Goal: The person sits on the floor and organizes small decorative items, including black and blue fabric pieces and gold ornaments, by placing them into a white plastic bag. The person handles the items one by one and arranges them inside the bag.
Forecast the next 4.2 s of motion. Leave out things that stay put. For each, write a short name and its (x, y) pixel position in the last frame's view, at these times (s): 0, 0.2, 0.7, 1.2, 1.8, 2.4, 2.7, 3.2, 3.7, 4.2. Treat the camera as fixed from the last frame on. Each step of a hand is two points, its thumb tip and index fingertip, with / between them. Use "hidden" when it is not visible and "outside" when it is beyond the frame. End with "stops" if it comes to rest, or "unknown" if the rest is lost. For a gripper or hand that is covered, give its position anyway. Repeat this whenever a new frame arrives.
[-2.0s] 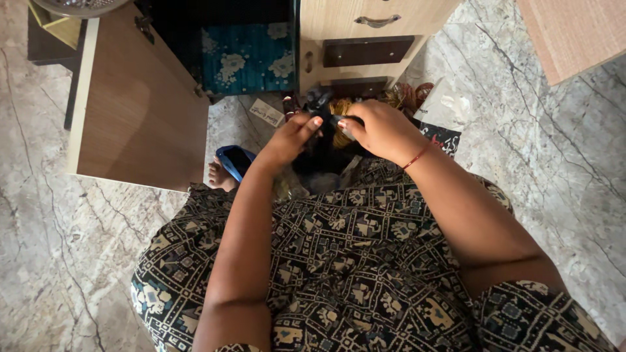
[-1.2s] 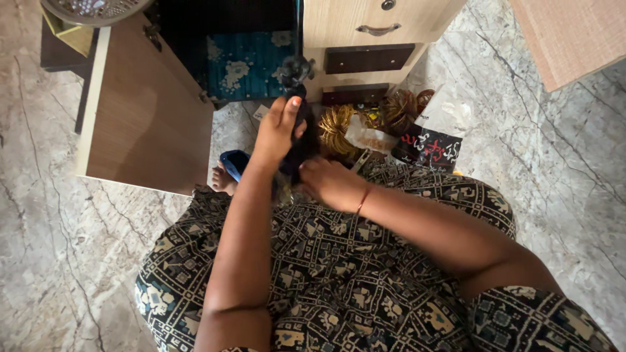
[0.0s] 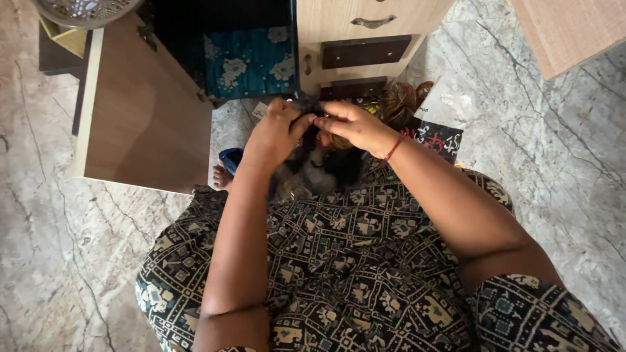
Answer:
black braided hair extension: (311, 122) (320, 128) (324, 122) (327, 138) (308, 154) (305, 155) (306, 149) (304, 145) (290, 144) (280, 133)
left hand: (308, 120)/(300, 117) (301, 128)/(296, 127) (317, 146)/(313, 145) (322, 140)/(326, 102) (297, 110)/(304, 126) (310, 148)/(298, 158) (307, 143)/(307, 147) (307, 155)/(300, 168) (288, 135)/(287, 145) (280, 125)/(284, 134)
right hand: (319, 122)/(311, 122) (322, 118)/(309, 106) (325, 113)/(311, 108) (327, 118)/(319, 110) (314, 151)/(312, 150) (315, 148)/(306, 151) (311, 142)/(307, 141) (313, 152)/(313, 127) (276, 189)/(276, 194) (354, 127)/(351, 111)

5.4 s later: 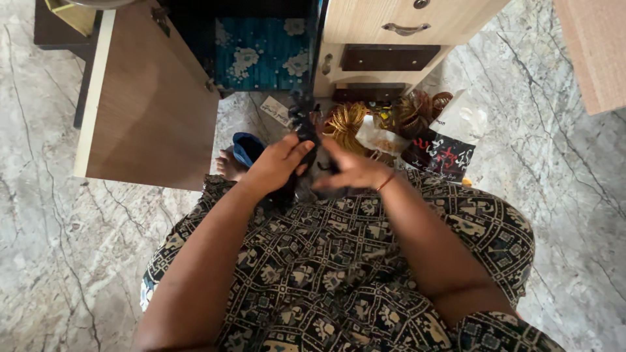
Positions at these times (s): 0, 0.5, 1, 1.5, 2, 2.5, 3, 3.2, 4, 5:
black braided hair extension: (304, 147) (308, 143) (319, 142) (316, 148) (315, 152) (312, 149) (301, 148) (304, 152) (418, 128) (383, 128)
left hand: (306, 148)/(300, 152) (309, 151)/(300, 150) (311, 167)/(299, 174) (285, 165)/(282, 141) (321, 161)/(312, 157) (311, 160)/(303, 159) (297, 136)/(294, 144) (299, 137)/(294, 147) (403, 140)/(405, 142) (375, 131)/(361, 124)
right hand: (320, 181)/(313, 132) (312, 158)/(302, 153) (320, 141)/(313, 136) (326, 139)/(313, 133) (325, 154)/(318, 145) (320, 157)/(322, 142) (284, 187)/(287, 189) (291, 190)/(294, 169) (403, 145)/(407, 130) (391, 129)/(384, 132)

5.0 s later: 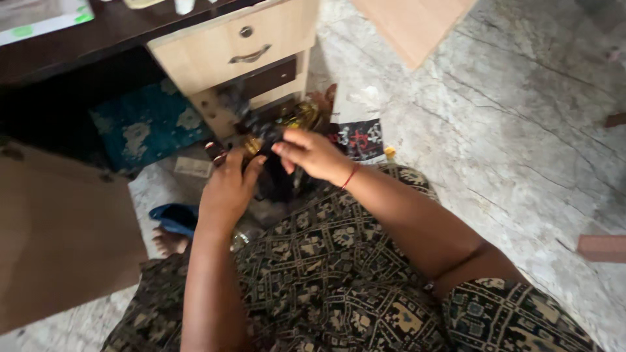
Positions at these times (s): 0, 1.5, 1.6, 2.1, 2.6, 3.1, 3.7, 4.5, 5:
black braided hair extension: (271, 152) (276, 169) (275, 169) (271, 170) (241, 163) (262, 184) (262, 161) (276, 151) (275, 167)
left hand: (261, 160)/(248, 157) (276, 172)/(278, 186) (280, 178)/(282, 192) (265, 156)/(265, 171) (220, 146)/(232, 151) (261, 170)/(266, 177) (263, 167)/(253, 164) (261, 170)/(254, 160) (265, 178)/(264, 174)
right hand: (279, 149)/(277, 153) (279, 165)/(281, 164) (282, 169)/(281, 163) (277, 175)/(291, 171) (272, 187)/(267, 180) (267, 174)/(267, 178) (274, 168)/(265, 166) (288, 133)/(275, 115) (280, 145)/(267, 129)

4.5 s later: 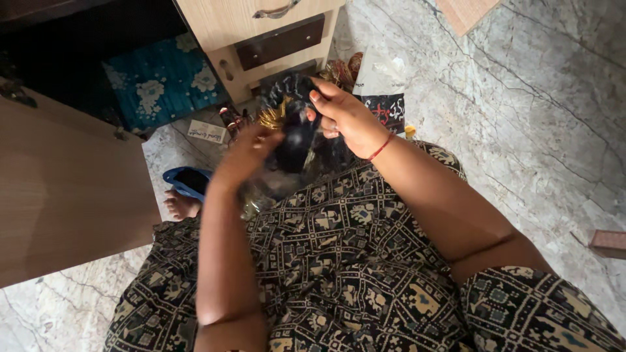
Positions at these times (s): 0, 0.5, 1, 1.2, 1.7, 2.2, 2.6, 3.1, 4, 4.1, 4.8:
black braided hair extension: (298, 119) (296, 136) (291, 133) (293, 137) (294, 141) (290, 152) (282, 131) (287, 136) (284, 135) (284, 140) (292, 117)
left hand: (280, 139)/(273, 129) (286, 147)/(283, 143) (295, 134)/(284, 123) (295, 133)/(288, 138) (299, 147)/(297, 149) (299, 161)/(299, 171) (274, 124)/(273, 135) (262, 113)/(275, 119) (276, 125)/(278, 128) (275, 128)/(276, 132) (282, 126)/(272, 128)
right hand: (314, 100)/(300, 81) (304, 113)/(290, 96) (296, 121)/(286, 102) (296, 125)/(286, 110) (298, 143)/(299, 145) (296, 149)/(287, 135) (299, 149)/(315, 146) (308, 188)/(310, 166) (281, 133)/(281, 129) (284, 128)/(288, 143) (294, 100)/(301, 110)

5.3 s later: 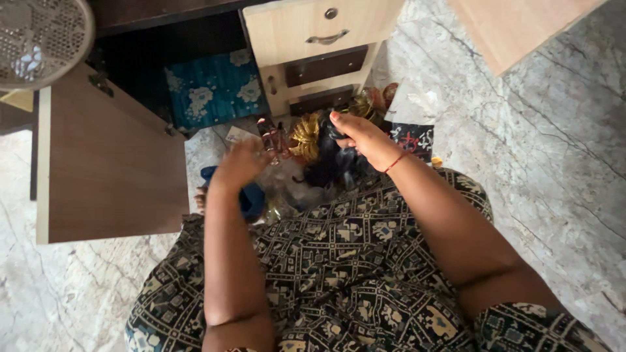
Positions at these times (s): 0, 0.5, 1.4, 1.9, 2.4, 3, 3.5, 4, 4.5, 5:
black braided hair extension: (332, 152) (255, 144) (289, 173) (266, 152) (266, 197) (272, 176) (266, 187) (255, 203) (266, 175) (298, 193)
small blue fabric bag: (240, 196) (240, 196) (254, 201) (269, 185) (246, 238) (259, 204) (211, 216) (255, 210) (269, 176) (302, 180)
left hand: (282, 167)/(276, 146) (248, 143)/(239, 126) (249, 166)/(248, 169) (251, 158)/(256, 152) (233, 189)/(244, 182) (229, 183)/(243, 176) (255, 189)/(267, 185) (210, 184)/(232, 178) (236, 192)/(210, 189) (263, 194)/(257, 198)
right hand: (335, 114)/(346, 132) (268, 123)/(248, 124) (288, 144)/(285, 147) (286, 106)/(276, 101) (256, 174)/(258, 191) (270, 205)/(267, 193) (256, 184)/(248, 183) (302, 153)/(296, 139) (314, 136)/(312, 141) (330, 177)/(329, 185)

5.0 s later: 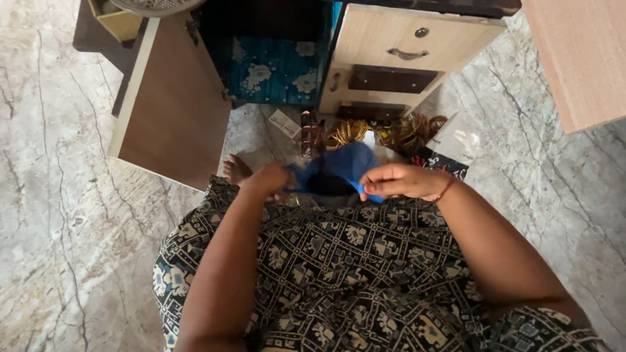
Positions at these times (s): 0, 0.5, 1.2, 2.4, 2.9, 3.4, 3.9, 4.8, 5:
black braided hair extension: (330, 185) (329, 176) (322, 186) hidden (323, 173) (333, 160) (331, 170) hidden hidden
small blue fabric bag: (335, 174) (333, 182) (314, 192) (322, 183) (323, 176) (334, 164) (335, 173) (335, 196) (331, 195)
left hand: (291, 179)/(284, 182) (284, 155)/(288, 160) (302, 152)/(314, 153) (317, 157)/(327, 159) (298, 150)/(308, 151) (291, 163)/(278, 163) (300, 174)/(291, 191) (325, 184)/(335, 188) (327, 181)/(328, 190)
right hand: (372, 175)/(367, 182) (379, 168)/(369, 175) (327, 203)/(323, 167) (343, 179)/(335, 175) (352, 161)/(352, 166) (372, 137)/(365, 140) (366, 148)/(364, 149) (333, 174)/(331, 170) (335, 168)/(333, 165)

